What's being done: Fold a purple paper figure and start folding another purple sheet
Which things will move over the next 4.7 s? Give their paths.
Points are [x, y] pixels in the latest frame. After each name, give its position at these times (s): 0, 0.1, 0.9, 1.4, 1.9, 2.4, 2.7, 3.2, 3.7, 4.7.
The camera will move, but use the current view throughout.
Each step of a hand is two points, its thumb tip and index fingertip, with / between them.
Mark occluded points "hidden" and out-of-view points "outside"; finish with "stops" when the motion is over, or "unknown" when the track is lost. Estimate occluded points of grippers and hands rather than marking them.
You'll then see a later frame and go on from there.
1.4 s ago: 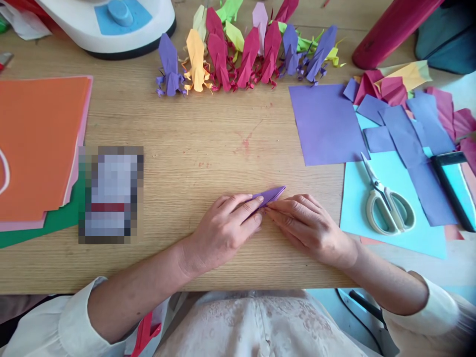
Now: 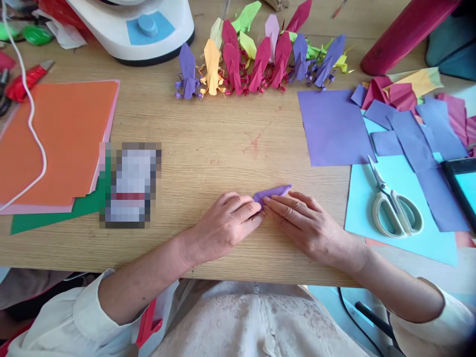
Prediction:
partly folded purple paper figure: [265, 196] [265, 197] [263, 198] [263, 197] [263, 199] [267, 209] [270, 219] stops
left hand: [257, 223]/[267, 216] [254, 223]/[266, 217] [251, 226]/[268, 217] [254, 232]/[268, 221] [252, 231]/[267, 221] [257, 213]/[265, 207] [255, 219]/[268, 211] [259, 231]/[265, 206] [264, 240]/[266, 209] [256, 231]/[271, 212]
right hand: [285, 227]/[267, 214] [285, 226]/[265, 213] [284, 222]/[263, 211] [284, 222]/[263, 212] [285, 221]/[262, 211] [289, 221]/[269, 213] [290, 222]/[271, 214] [295, 227]/[273, 219] [283, 239]/[268, 225] [285, 239]/[268, 226]

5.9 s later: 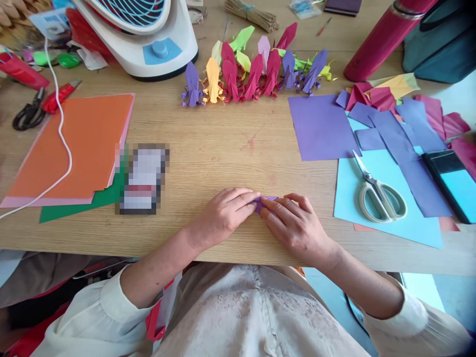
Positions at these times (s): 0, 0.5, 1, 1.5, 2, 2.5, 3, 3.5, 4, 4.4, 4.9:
left hand: [252, 212]/[261, 206] [250, 208]/[255, 207] [251, 209]/[258, 207] [245, 206]/[252, 205] [243, 206]/[250, 203] [241, 198]/[243, 203] [244, 198]/[244, 201] [240, 197]/[242, 200] stops
right hand: [272, 218]/[260, 214] [272, 215]/[265, 217] [269, 215]/[264, 214] [268, 216]/[264, 215] [267, 210]/[263, 214] [265, 205]/[264, 209] [265, 205]/[264, 208] [265, 202]/[264, 208] [266, 202]/[264, 208] [266, 202]/[265, 206] [269, 200]/[267, 205]

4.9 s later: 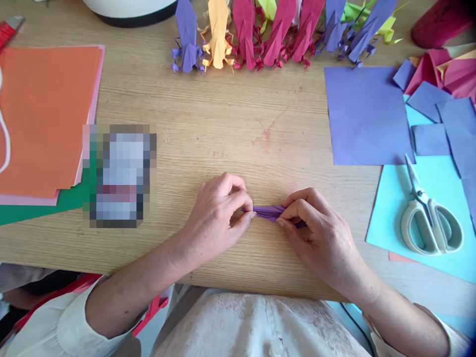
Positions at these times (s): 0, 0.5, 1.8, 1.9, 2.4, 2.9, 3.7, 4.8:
left hand: [248, 208]/[247, 213] [262, 215]/[262, 218] [258, 212]/[262, 214] [253, 211]/[255, 215] [252, 210]/[251, 213] [247, 206]/[245, 214] [245, 204]/[246, 204] [242, 228]/[257, 207]
right hand: [286, 217]/[283, 224] [286, 216]/[285, 223] [280, 217]/[278, 218] [279, 218]/[278, 217] [274, 216]/[278, 216] [274, 213]/[277, 215] stops

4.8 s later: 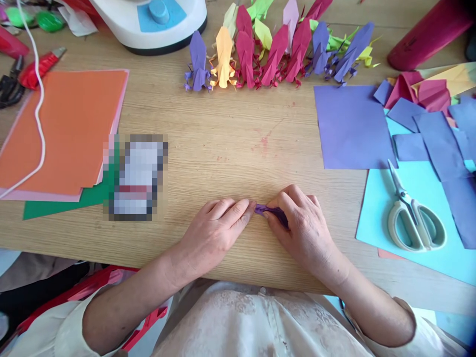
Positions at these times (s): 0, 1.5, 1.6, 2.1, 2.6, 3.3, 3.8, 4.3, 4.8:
partly folded purple paper figure: [263, 209] [260, 209] [261, 209] [268, 210] [270, 213] [272, 213] [273, 213] [278, 214] [280, 214]
left hand: [242, 223]/[256, 205] [233, 227]/[249, 208] [235, 227]/[249, 208] [255, 241]/[262, 209] [258, 248]/[263, 210] [258, 248]/[268, 212] [267, 261]/[268, 211] [271, 257]/[272, 216] [268, 257]/[277, 217]
right hand: [269, 211]/[271, 213] [281, 229]/[265, 220] [282, 230]/[265, 220] [281, 231]/[263, 215] [287, 227]/[278, 223] [284, 218]/[285, 217] [284, 213]/[282, 220] [295, 213]/[289, 215] [294, 228]/[292, 228]

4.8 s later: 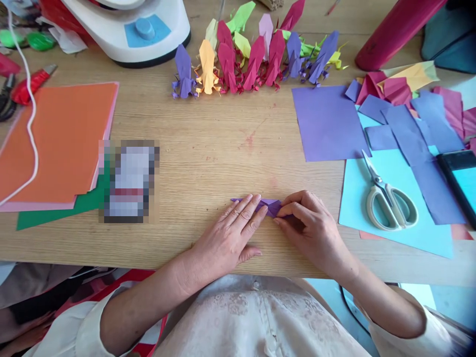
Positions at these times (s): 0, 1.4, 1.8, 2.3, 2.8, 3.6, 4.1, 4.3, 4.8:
partly folded purple paper figure: [268, 206] [272, 207] [272, 207] [272, 208] [273, 209] [257, 218] [257, 189] [255, 181] [260, 172]
left hand: [259, 249]/[265, 210] [267, 249]/[268, 206] [267, 249]/[268, 206] [266, 246]/[267, 207] [267, 244]/[268, 206] [248, 218]/[241, 181] [261, 200]/[254, 200] [266, 186]/[261, 189] [271, 174]/[252, 176]
right hand: [280, 218]/[278, 218] [300, 232]/[277, 223] [296, 232]/[274, 225] [293, 234]/[276, 224] [292, 221]/[281, 205] [266, 219]/[271, 219] [251, 199]/[265, 197] [254, 194]/[262, 188] [262, 178]/[270, 184]

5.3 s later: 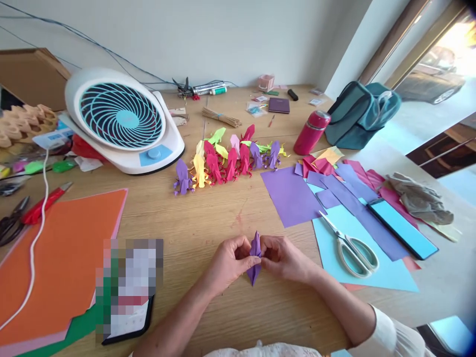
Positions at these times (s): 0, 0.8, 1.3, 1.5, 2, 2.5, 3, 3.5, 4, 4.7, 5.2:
partly folded purple paper figure: [255, 258] [267, 254] [261, 254] [260, 254] [261, 256] [264, 258] [262, 267] [259, 273] [258, 277] [261, 265] [256, 272]
left hand: [264, 259]/[248, 259] [275, 249]/[262, 253] [266, 250]/[266, 247] [266, 248]/[264, 249] [267, 248]/[261, 259] [269, 252]/[270, 249] [269, 253]/[273, 250] [261, 247]/[265, 255] [258, 246]/[260, 246] [263, 246]/[265, 240] [258, 242]/[260, 248]
right hand: [255, 262]/[263, 262] [268, 257]/[276, 267] [263, 260]/[267, 268] [261, 262]/[268, 270] [262, 267]/[270, 271] [262, 264]/[272, 271] [260, 272]/[276, 277] [255, 276]/[269, 282] [255, 283]/[262, 289] [256, 270]/[268, 276] [252, 274]/[259, 281]

